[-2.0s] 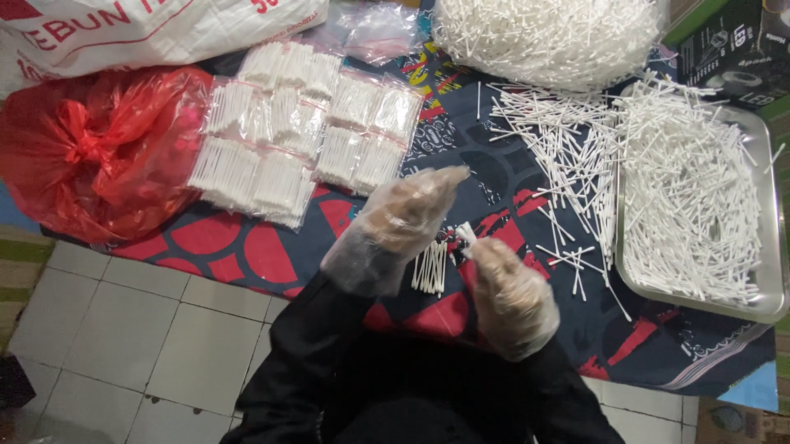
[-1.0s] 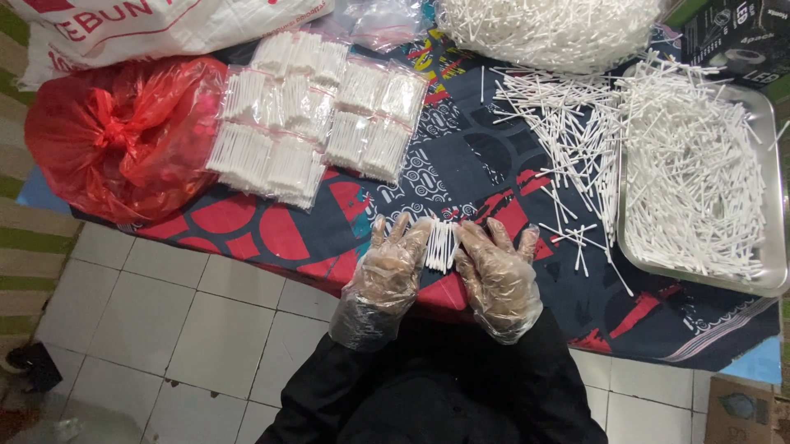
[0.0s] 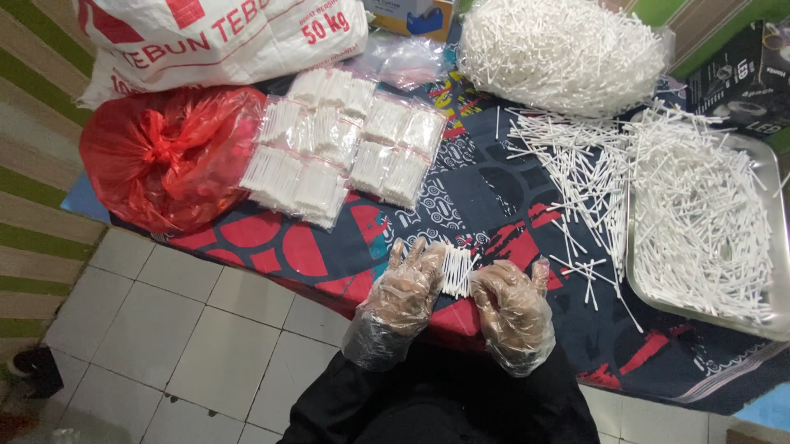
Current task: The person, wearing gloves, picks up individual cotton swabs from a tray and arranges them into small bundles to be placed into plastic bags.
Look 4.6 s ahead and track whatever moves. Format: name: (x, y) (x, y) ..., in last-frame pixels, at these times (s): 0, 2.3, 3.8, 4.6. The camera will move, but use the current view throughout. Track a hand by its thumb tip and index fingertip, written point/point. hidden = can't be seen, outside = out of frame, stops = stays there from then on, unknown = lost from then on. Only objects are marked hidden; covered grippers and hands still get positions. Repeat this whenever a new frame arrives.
small bundle of white cotton swabs: (457, 271) (504, 310) stops
small clear zip bag: hidden (410, 99) (554, 171) (561, 175)
left hand: (445, 277)/(448, 254) (376, 81)/(392, 66) (541, 180)/(539, 160) (522, 206)/(523, 200)
right hand: (476, 287)/(479, 274) (422, 78)/(436, 81) (531, 188)/(532, 185) (555, 199)/(552, 193)

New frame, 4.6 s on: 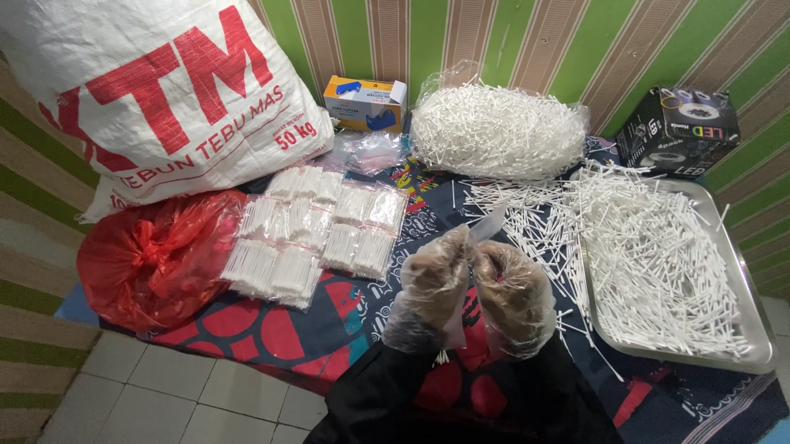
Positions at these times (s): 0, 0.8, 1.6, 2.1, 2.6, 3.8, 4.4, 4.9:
small clear zip bag: (483, 229) (468, 261) (484, 279) (484, 277) (436, 263) (428, 275) (431, 275) (438, 271)
left hand: (461, 259)/(462, 253) (474, 262)/(468, 264) (495, 271)/(496, 265) (437, 254)/(437, 267) (406, 275)/(450, 259) (405, 280)/(420, 265) (413, 275)/(417, 275) (402, 283)/(427, 273)
right hand: (476, 250)/(473, 246) (488, 270)/(475, 248) (522, 285)/(503, 280) (500, 287)/(502, 306) (440, 339)/(472, 335) (460, 321)/(466, 307) (488, 307)/(483, 298) (482, 285)/(491, 297)

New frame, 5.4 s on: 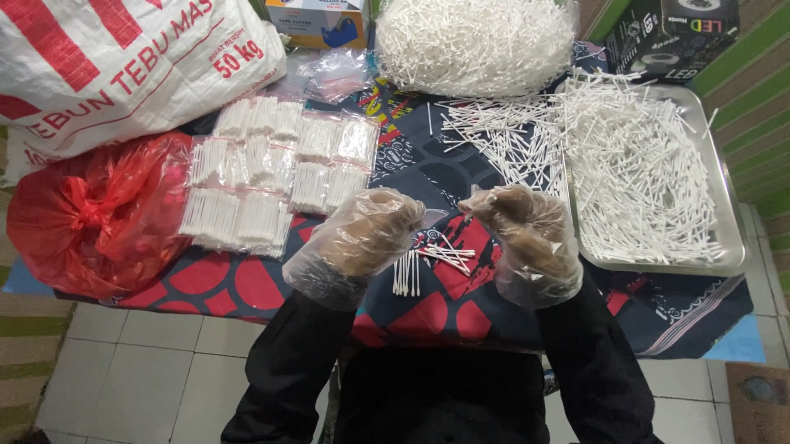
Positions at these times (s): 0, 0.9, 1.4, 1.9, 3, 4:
small clear zip bag: (426, 218) (443, 212) (445, 217) (448, 215) (447, 213) (416, 209)
left hand: (393, 211)/(405, 207) (414, 224)/(426, 205) (415, 208)/(432, 204) (419, 207)/(444, 200) (449, 204)/(424, 213) (393, 211)/(434, 195)
right hand: (475, 219)/(481, 207) (486, 198)/(478, 194) (454, 217)/(461, 200) (552, 269)/(511, 200) (464, 222)/(463, 197) (461, 225)/(487, 237)

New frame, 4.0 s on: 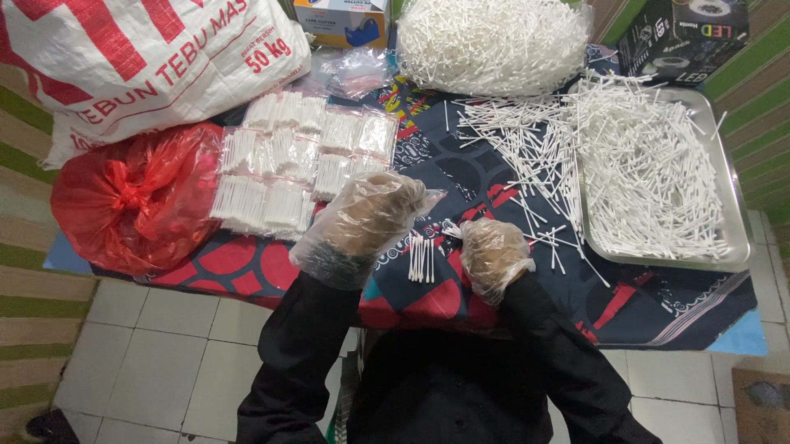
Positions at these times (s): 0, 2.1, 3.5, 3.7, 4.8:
small clear zip bag: (427, 201) (433, 195) (453, 199) (450, 199) (437, 200)
left hand: (404, 202)/(444, 188) (409, 194)/(443, 183) (441, 188)/(449, 178) (447, 191)/(443, 185) (435, 199)/(413, 208)
right hand: (469, 221)/(495, 234) (489, 216)/(488, 209) (472, 211)/(471, 182) (463, 210)/(457, 190) (520, 228)/(507, 178)

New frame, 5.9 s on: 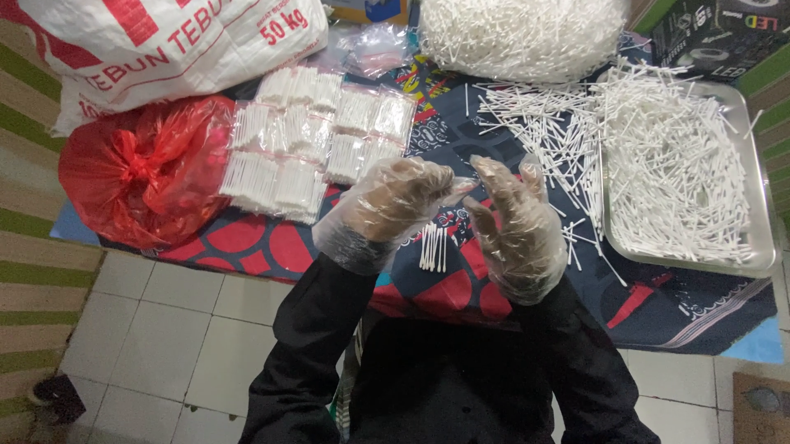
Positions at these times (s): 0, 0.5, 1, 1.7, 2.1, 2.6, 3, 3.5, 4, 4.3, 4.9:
small bundle of white cotton swabs: (433, 248) (436, 240) (447, 231) (468, 223) (490, 206) (473, 204) (462, 212) (460, 208) (450, 216) (419, 195) (413, 191)
small clear zip bag: (457, 190) (421, 187) (422, 184) (436, 193) (443, 202) (465, 207) (461, 215) (460, 207) (453, 216) (426, 194) (418, 189)
left hand: (432, 177)/(416, 190) (396, 209)/(424, 190) (390, 187)/(433, 176) (409, 203)/(447, 189) (444, 198)/(431, 199) (456, 207)/(460, 203) (458, 205)/(463, 202) (451, 199)/(450, 204) (439, 195)/(447, 190) (403, 192)/(418, 184) (394, 199)/(392, 171)
right hand: (468, 200)/(469, 168) (430, 246)/(446, 228) (467, 223)/(490, 234) (479, 206)/(490, 208) (489, 206)/(493, 206) (517, 183)/(507, 160) (472, 187)/(489, 153) (472, 209)/(488, 172) (464, 218)/(463, 195) (450, 223)/(458, 207) (431, 225)/(452, 234)

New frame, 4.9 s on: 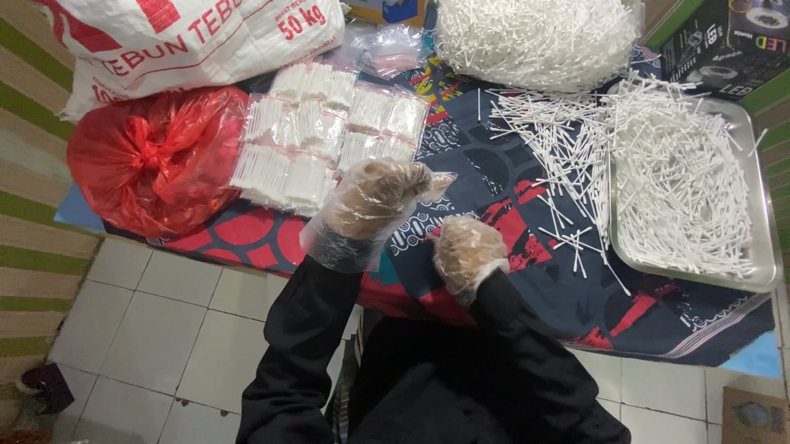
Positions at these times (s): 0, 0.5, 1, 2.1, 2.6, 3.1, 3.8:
small bundle of white cotton swabs: (430, 187) (427, 182) (436, 185) (476, 200) (479, 195) (480, 194) (490, 189)
small clear zip bag: (434, 186) (433, 181) (442, 184) (476, 200) (479, 195) (480, 194) (490, 189)
left hand: (409, 195)/(409, 166) (408, 185)/(420, 164) (442, 176)/(432, 177) (489, 196)/(482, 189) (475, 189)/(479, 185) (471, 191)/(486, 155) (470, 185)/(472, 156)
right hand: (445, 223)/(465, 234) (449, 224)/(466, 228) (463, 231)/(460, 231) (480, 203)/(489, 183) (494, 209)/(498, 161) (528, 161)/(515, 161) (537, 169)/(568, 153)

